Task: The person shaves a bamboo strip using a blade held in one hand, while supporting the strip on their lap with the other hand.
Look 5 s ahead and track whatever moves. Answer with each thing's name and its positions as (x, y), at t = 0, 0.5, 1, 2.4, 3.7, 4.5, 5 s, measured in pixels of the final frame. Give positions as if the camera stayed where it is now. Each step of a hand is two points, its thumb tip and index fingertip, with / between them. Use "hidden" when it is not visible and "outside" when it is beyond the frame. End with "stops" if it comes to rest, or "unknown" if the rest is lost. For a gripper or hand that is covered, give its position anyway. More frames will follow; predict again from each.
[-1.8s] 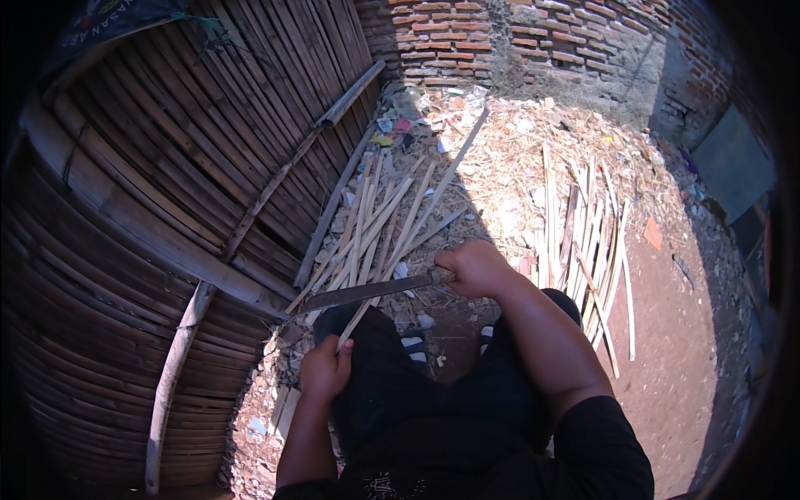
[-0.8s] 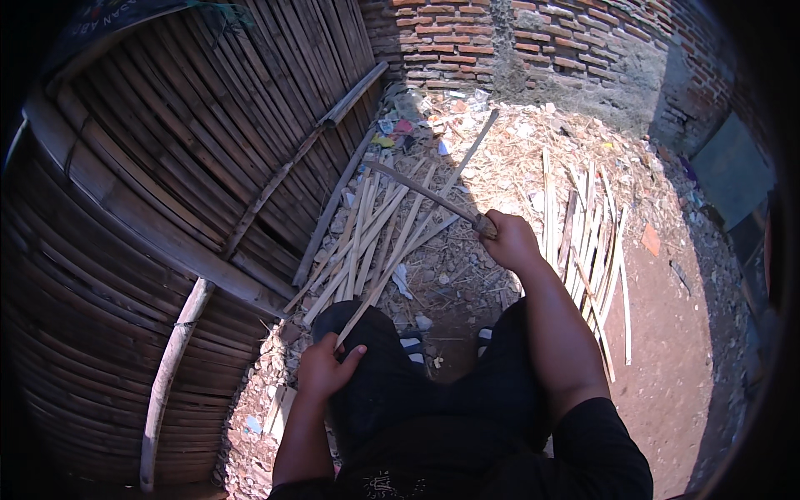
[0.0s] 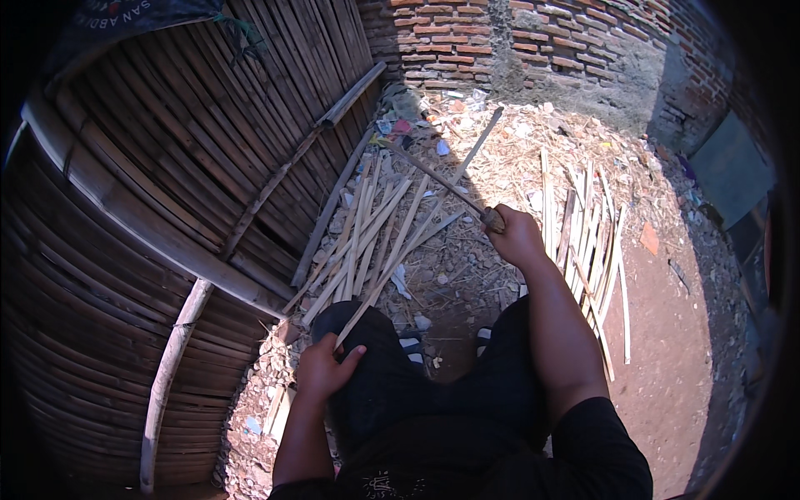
machete with wooden handle: (455, 191) (377, 296) (404, 236) (439, 192) (373, 302) (369, 311) (450, 194)
right hand: (483, 233)/(491, 222) (449, 281)/(445, 268) (465, 261)/(466, 248) (477, 239)/(483, 228) (444, 288)/(441, 273) (442, 293)/(438, 280) (481, 235)/(486, 223)

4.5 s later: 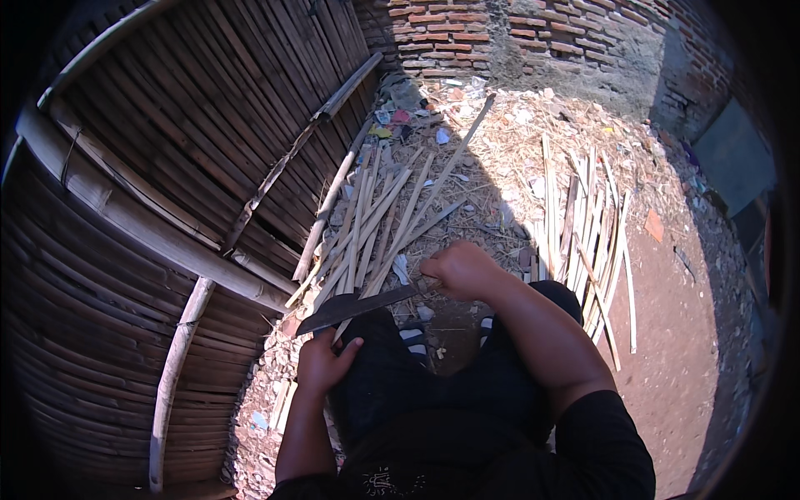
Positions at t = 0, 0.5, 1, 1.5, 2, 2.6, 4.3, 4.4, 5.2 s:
machete with wooden handle: (369, 304) (447, 182) (391, 249) (390, 250) (447, 176) (376, 291) (372, 292) (378, 277) (379, 279)
right hand: (442, 283)/(437, 270) (480, 223)/(486, 211) (458, 253)/(460, 241) (457, 259)/(457, 245) (482, 223)/(489, 211) (449, 274)/(446, 262) (443, 280)/(439, 266) (448, 270)/(446, 257) (449, 269)/(446, 256)

